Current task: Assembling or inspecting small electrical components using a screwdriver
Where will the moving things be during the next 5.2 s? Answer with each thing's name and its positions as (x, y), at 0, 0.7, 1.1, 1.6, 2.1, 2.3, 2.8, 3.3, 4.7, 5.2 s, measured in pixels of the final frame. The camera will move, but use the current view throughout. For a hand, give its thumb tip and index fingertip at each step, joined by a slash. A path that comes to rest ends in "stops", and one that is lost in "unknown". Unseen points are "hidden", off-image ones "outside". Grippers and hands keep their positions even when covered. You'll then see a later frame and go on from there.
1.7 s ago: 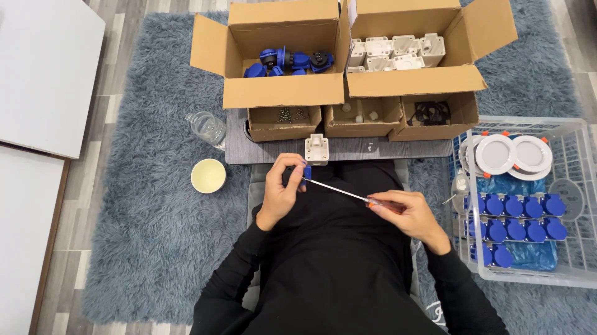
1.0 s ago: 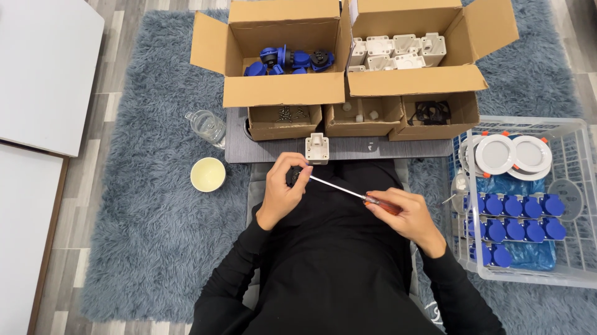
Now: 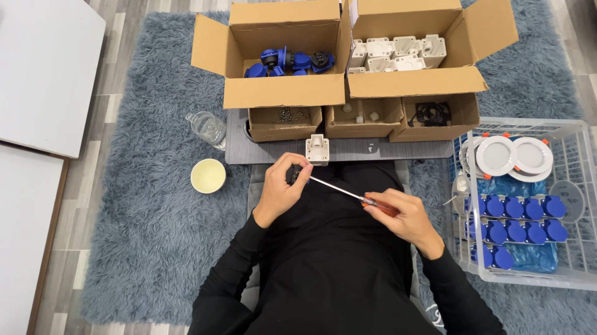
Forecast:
orange-handled screwdriver: (358, 197) (338, 201) (336, 201) (338, 195) (337, 198) (334, 199) (333, 201) (339, 199) (333, 203) (336, 203)
blue socket with flip lid: (296, 174) (290, 169) (287, 168) (289, 167) (287, 167) (283, 167) (282, 166) (287, 168) stops
left hand: (312, 166)/(307, 170) (303, 155)/(300, 169) (301, 153)/(297, 167) (300, 153)/(298, 167) (299, 153)/(297, 167) (296, 154)/(295, 166) (294, 151)/(292, 162) (302, 156)/(296, 167) stops
right hand: (368, 206)/(366, 196) (352, 209)/(342, 215) (348, 209)/(339, 211) (347, 210)/(346, 198) (346, 211)/(344, 199) (345, 211)/(338, 204) (345, 215)/(339, 206) (347, 211)/(346, 197) (342, 216)/(337, 207) (344, 219)/(344, 205)

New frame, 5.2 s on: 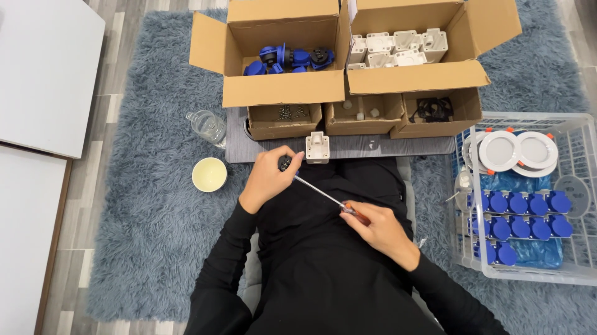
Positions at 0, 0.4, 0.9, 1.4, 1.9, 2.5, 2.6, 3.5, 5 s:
blue socket with flip lid: (286, 165) (289, 167) (284, 165) (282, 168) (280, 170) (264, 168) (256, 166) (324, 195) (328, 203)
left hand: (300, 154)/(294, 168) (300, 152)/(297, 169) (294, 150)/(293, 168) (289, 149)/(290, 166) (285, 149)/(288, 169) (268, 154)/(272, 159) (262, 154)/(261, 157) (314, 175)/(330, 179) (321, 184)/(333, 203)
right hand: (344, 217)/(344, 203) (347, 218)/(338, 221) (341, 216)/(339, 206) (343, 213)/(332, 220) (342, 216)/(339, 209) (344, 216)/(336, 208) (347, 213)/(342, 203) (311, 210)/(317, 174) (353, 188)/(339, 184)

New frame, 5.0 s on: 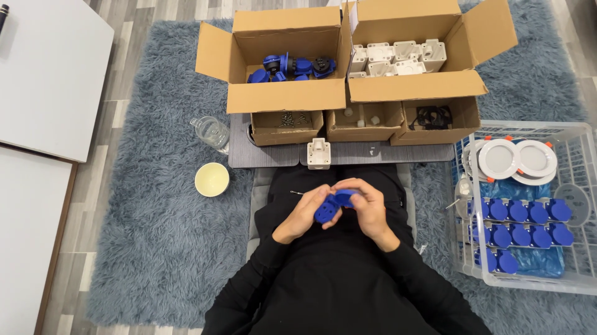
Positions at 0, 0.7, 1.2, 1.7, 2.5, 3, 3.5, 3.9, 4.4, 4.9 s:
left hand: (324, 187)/(335, 206) (322, 184)/(338, 198) (327, 193)/(337, 186) (333, 195)/(338, 184) (323, 182)/(345, 191) (321, 182)/(340, 192) (329, 186)/(345, 187) (332, 191)/(345, 186) stops
right hand: (355, 192)/(341, 188) (315, 213)/(326, 187) (321, 207)/(333, 183) (323, 207)/(334, 182) (344, 209)/(341, 187) (347, 209)/(342, 189) (325, 209)/(339, 184) (327, 206)/(340, 183) (324, 211)/(344, 188) (330, 206)/(345, 193)

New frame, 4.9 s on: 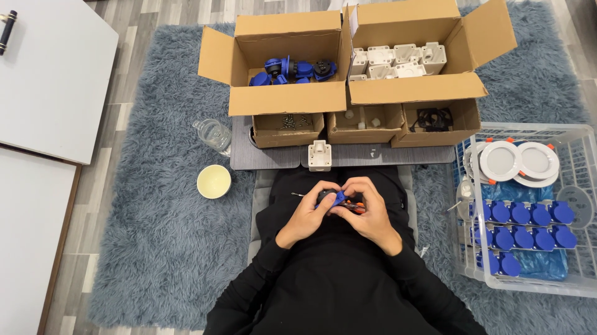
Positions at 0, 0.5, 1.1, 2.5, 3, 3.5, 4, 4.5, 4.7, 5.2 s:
left hand: (335, 195)/(343, 190) (336, 197)/(343, 192) (337, 199)/(340, 193) (335, 207)/(349, 190) (326, 207)/(334, 174) (322, 186)/(341, 181) (322, 187)/(345, 189) (325, 185)/(343, 192) (325, 185)/(349, 192) (324, 184)/(344, 194)
right hand: (331, 208)/(345, 194) (331, 209)/(345, 195) (332, 209)/(347, 197) (332, 213)/(340, 182) (334, 210)/(347, 178) (329, 211)/(334, 191) (342, 214)/(340, 195) (328, 221)/(336, 191) (320, 219)/(330, 185) (361, 189)/(346, 189)

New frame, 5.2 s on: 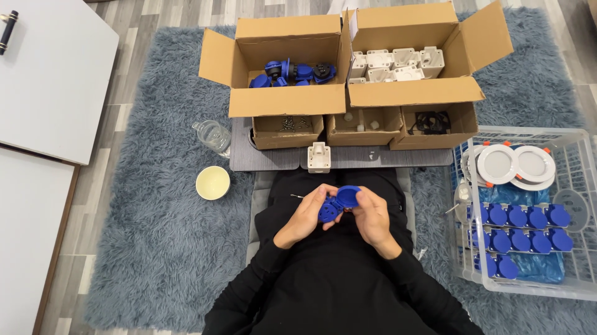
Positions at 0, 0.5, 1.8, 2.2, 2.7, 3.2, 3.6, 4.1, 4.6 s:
blue socket with flip lid: (334, 206) (328, 207) (329, 202) (317, 153) (310, 65) stops
left hand: (322, 185)/(342, 196) (322, 186)/(345, 190) (320, 193)/(338, 180) (324, 162)/(326, 144) (292, 84)/(287, 64) (300, 163)/(297, 151) (325, 173)/(310, 146) (337, 176)/(320, 146) (340, 179)/(320, 147)
right hand: (359, 191)/(345, 191) (320, 221)/(329, 191) (323, 212)/(335, 186) (342, 197)/(354, 173) (368, 179)/(374, 163) (366, 170)/(371, 154) (368, 170)/(368, 161) (374, 167)/(372, 164) (372, 168)/(371, 166)

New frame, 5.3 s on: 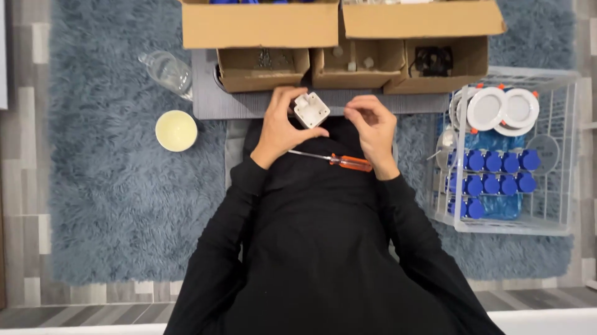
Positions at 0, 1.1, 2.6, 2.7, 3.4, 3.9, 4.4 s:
white square socket housing: (311, 110) (310, 111) (309, 112) (308, 115) (309, 125) stops
small metal screw: (346, 109) (322, 110) (313, 101) hidden hidden hidden hidden
right hand: (345, 107)/(349, 104) (329, 109)/(327, 98) (316, 103)/(314, 99) (315, 104)/(312, 101) (304, 113)/(301, 111) stops

